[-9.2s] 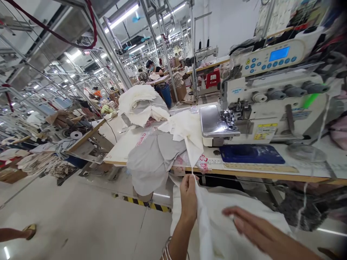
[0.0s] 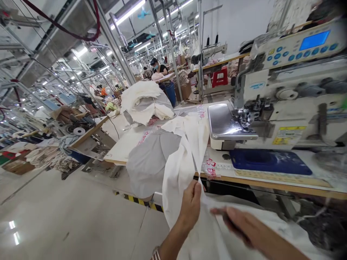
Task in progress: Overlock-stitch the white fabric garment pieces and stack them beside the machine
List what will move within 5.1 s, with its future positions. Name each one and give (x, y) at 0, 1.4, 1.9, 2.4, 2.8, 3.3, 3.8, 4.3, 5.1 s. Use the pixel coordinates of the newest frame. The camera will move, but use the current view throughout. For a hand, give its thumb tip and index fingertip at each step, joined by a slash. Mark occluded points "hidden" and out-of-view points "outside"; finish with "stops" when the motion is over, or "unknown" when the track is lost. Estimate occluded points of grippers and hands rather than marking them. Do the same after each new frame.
white fabric piece: (182, 184) (241, 213) outside outside (225, 226) hidden hidden hidden hidden
white fabric piece: (198, 137) (198, 137) (198, 137) (198, 137) (198, 142) (195, 211) (214, 235) (207, 238) (213, 245)
left hand: (200, 180)/(203, 192) (198, 202)/(197, 199) (120, 247)/(116, 249) (176, 205)/(175, 196) (183, 188)/(188, 175) outside/(203, 247) (210, 186)/(212, 195) (211, 204)/(209, 207) (221, 214)/(217, 218)

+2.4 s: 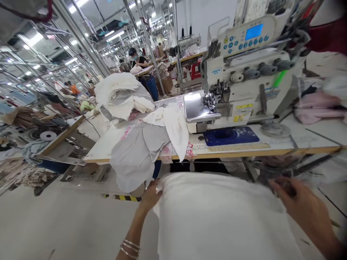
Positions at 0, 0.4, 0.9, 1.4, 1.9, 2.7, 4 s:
white fabric piece: (222, 213) (201, 193) hidden hidden hidden hidden hidden
white fabric piece: (177, 130) (176, 129) (175, 186) (193, 203) (187, 206) (192, 210) (199, 213)
left hand: (162, 188)/(162, 182) (165, 171)/(169, 159) (179, 222)/(182, 212) (187, 164)/(191, 171) (188, 178)/(188, 181) (196, 183)/(194, 188) (203, 185)/(203, 191)
right hand: (262, 175)/(269, 181) (186, 156)/(179, 157) unknown

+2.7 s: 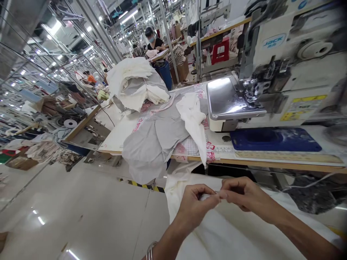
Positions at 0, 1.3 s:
white fabric piece: (211, 227) (222, 236)
left hand: (219, 198)/(215, 202) (230, 202)/(228, 209)
right hand: (217, 194)/(226, 202) (230, 199)/(236, 217)

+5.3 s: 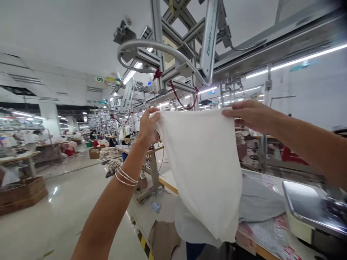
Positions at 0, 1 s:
white fabric piece: (203, 166) (200, 232)
left hand: (161, 114)/(158, 111) (202, 191)/(192, 169)

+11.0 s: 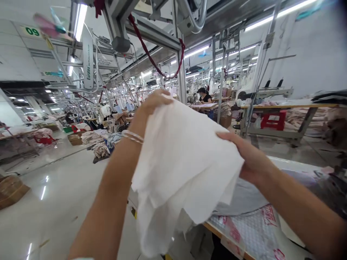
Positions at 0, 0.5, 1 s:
stack of white fabric pieces: (182, 166) (210, 192) (207, 192)
left hand: (173, 104)/(171, 97) (161, 176)/(160, 175) (164, 199)/(161, 194)
right hand: (208, 132)/(200, 136) (243, 188)/(245, 195) unknown

